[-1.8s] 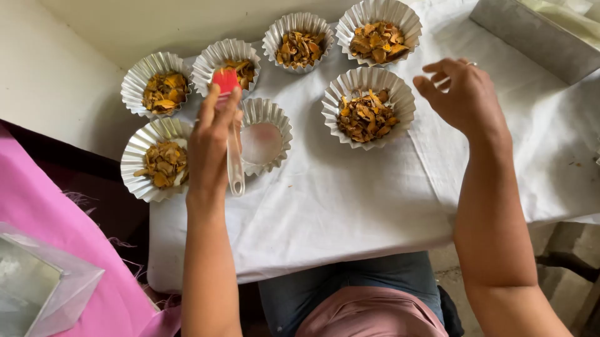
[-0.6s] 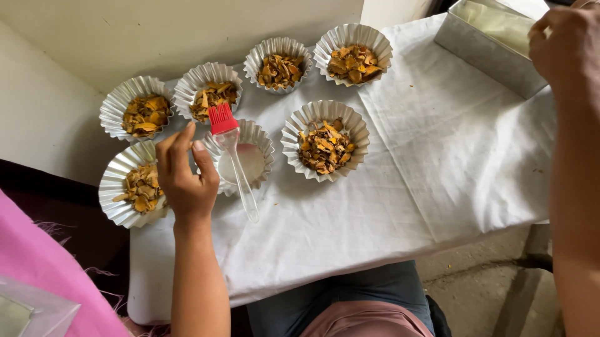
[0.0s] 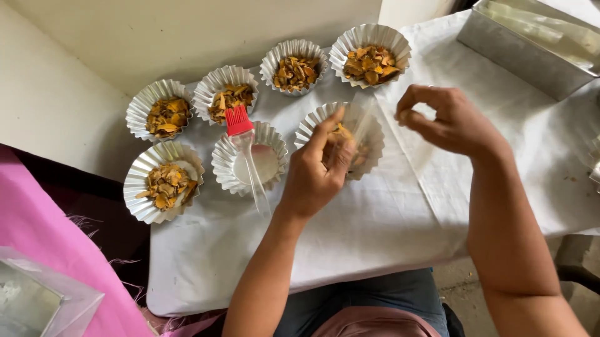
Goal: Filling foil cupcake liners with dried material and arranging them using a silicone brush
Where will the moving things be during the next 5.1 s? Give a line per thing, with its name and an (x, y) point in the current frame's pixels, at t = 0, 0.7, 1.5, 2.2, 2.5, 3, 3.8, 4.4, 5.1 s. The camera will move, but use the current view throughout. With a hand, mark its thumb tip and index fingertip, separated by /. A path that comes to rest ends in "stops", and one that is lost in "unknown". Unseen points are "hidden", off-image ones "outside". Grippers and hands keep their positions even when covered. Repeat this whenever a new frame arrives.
clear plastic bag: (377, 122) (364, 136) (392, 129) (384, 131) (373, 138) (370, 138) (372, 130) stops
fluted foil cupcake liner: (339, 141) (339, 141) (338, 148) (340, 154) stops
bunch of dried orange-brown slices: (341, 146) (341, 146) (351, 156) (343, 151) (344, 146) stops
left hand: (351, 147)/(341, 110) (342, 156)/(341, 135) (337, 174)/(343, 151) (338, 143)/(342, 121) (340, 148)/(346, 126) (354, 148)/(340, 135) (353, 140)/(360, 120) (332, 127)/(344, 115) (357, 134)/(349, 123)
right hand: (403, 115)/(398, 119) (340, 168)/(355, 99) (374, 165)/(375, 99) (371, 168)/(366, 100) (362, 173)/(354, 105) (358, 174)/(352, 104) (353, 172)/(355, 96) (347, 172)/(356, 92) (349, 169)/(360, 92)

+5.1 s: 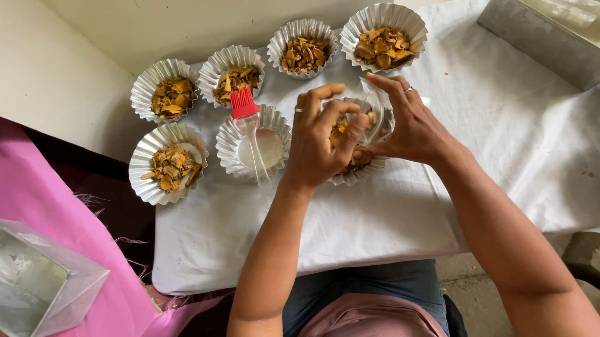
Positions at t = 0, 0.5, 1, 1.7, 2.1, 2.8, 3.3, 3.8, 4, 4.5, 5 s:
bunch of dried orange-brown slices: (351, 131) (350, 148) (355, 146) (356, 148) (333, 120) (340, 119) (342, 118) (348, 117) (344, 122) (350, 125) (355, 121)
left hand: (365, 122)/(357, 110) (350, 111)/(346, 94) (360, 158)/(351, 134) (337, 148)/(346, 138) (339, 112)/(341, 105) (357, 114)/(349, 102) (336, 132)/(343, 96) (349, 124)/(345, 97) (338, 125)/(351, 99) (344, 114)/(354, 94) (345, 129)/(343, 115)
right hand: (355, 158)/(370, 77) (371, 140)/(381, 69) (369, 143)/(376, 73) (368, 147)/(371, 81) (374, 144)/(378, 75) (363, 159)/(362, 89) (367, 154)/(364, 87) (363, 157)/(364, 84) (366, 155)/(365, 85) (364, 157)/(363, 84) (365, 155)/(369, 80)

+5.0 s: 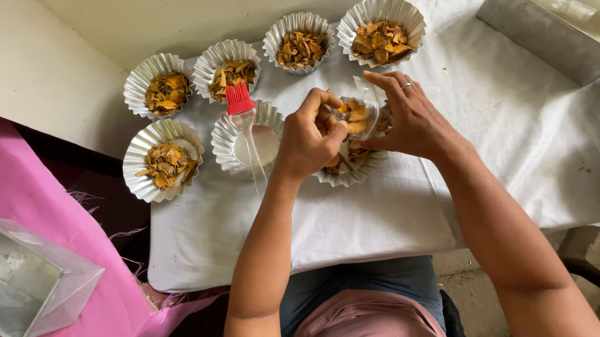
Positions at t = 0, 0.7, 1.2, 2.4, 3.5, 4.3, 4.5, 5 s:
clear plastic bag: (374, 110) (372, 113) (372, 115) (378, 108) (374, 118) (374, 120) (374, 120) (370, 129)
bunch of dried orange-brown slices: (352, 116) (356, 115) (365, 117) (378, 112) (357, 118) (370, 123) (372, 122) (376, 120)
left hand: (343, 125)/(340, 110) (338, 110)/(342, 111) (350, 110)/(360, 116) (333, 149)/(340, 140) (359, 123)/(357, 107) (371, 137)/(365, 123) (379, 141)/(371, 128) (393, 157)/(371, 134)
right hand: (363, 150)/(367, 74) (362, 153)/(364, 79) (360, 154)/(364, 80) (366, 144)/(373, 72) (365, 151)/(362, 84) (364, 151)/(362, 91) (360, 146)/(358, 93) (358, 137)/(352, 105)

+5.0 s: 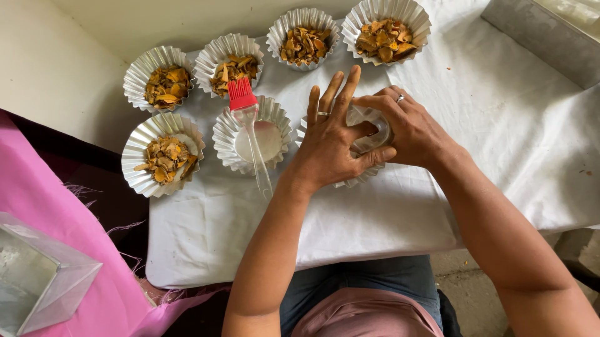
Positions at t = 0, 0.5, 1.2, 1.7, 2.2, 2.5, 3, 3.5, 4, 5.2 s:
clear plastic bag: (376, 126) (390, 112) (374, 129) (386, 110) (388, 104) (386, 105) (384, 105) (384, 108) (384, 108) (369, 118)
bunch of dried orange-brown slices: (382, 118) (387, 115) (385, 112) (383, 110) (385, 105) (382, 107) (382, 107) (381, 109) (380, 109) (344, 108)
left hand: (398, 155)/(376, 132) (390, 147)/(376, 128) (394, 157)/(389, 132) (369, 124)/(361, 103) (354, 157)/(331, 149) (336, 157)/(342, 143) (364, 154)/(360, 138) (325, 168)/(342, 136) (352, 158)/(361, 139) (353, 105)/(346, 90)
right hand: (363, 135)/(359, 102) (375, 126)/(378, 84) (370, 137)/(359, 104) (371, 130)/(376, 81) (379, 133)/(381, 70) (374, 134)/(377, 73) (376, 134)/(377, 74) (371, 136)/(373, 78) (373, 138)/(372, 76) (360, 149)/(357, 83)

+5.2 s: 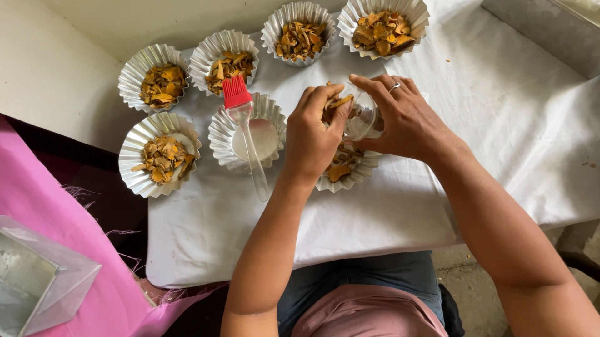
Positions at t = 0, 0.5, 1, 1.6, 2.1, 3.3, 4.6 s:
clear plastic bag: (366, 114) (365, 113) (367, 113) (367, 111) (387, 91) (381, 97) (368, 115)
bunch of dried orange-brown slices: (339, 104) (343, 106) (356, 111) (371, 101) (382, 94) (375, 100) (359, 120)
left hand: (348, 101)/(341, 86) (327, 119)/(343, 77) (350, 107)/(353, 90) (392, 144)/(366, 121) (331, 140)/(346, 130) (335, 153)/(343, 147) (347, 121)/(348, 118)
right hand: (358, 145)/(353, 78) (359, 143)/(355, 76) (358, 141)/(356, 76) (361, 140)/(360, 80) (377, 122)/(383, 52) (372, 125)/(372, 60) (363, 141)/(354, 79)

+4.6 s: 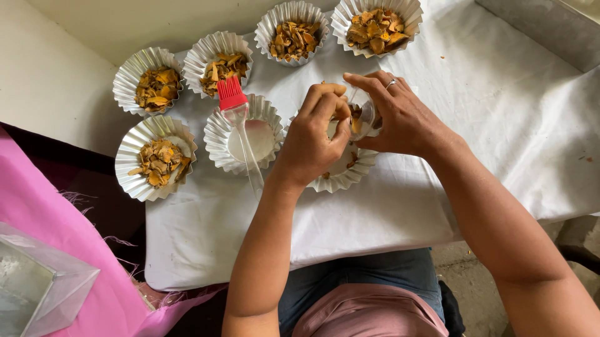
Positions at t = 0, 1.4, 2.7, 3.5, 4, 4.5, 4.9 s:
clear plastic bag: (364, 113) (374, 97) stops
fluted foil cupcake liner: (333, 145) (339, 143) (341, 144) (343, 146) stops
bunch of dried orange-brown slices: (355, 118) (364, 103) stops
left hand: (343, 120)/(343, 117) (317, 158)/(329, 149) (359, 157)/(361, 139) (354, 173)/(361, 151) (347, 162)/(347, 154) (338, 161)/(350, 164) (348, 151)/(343, 151)
right hand: (359, 140)/(349, 77) (365, 128)/(364, 60) (369, 121)/(368, 55) (366, 124)/(366, 56) (367, 125)/(363, 60) stops

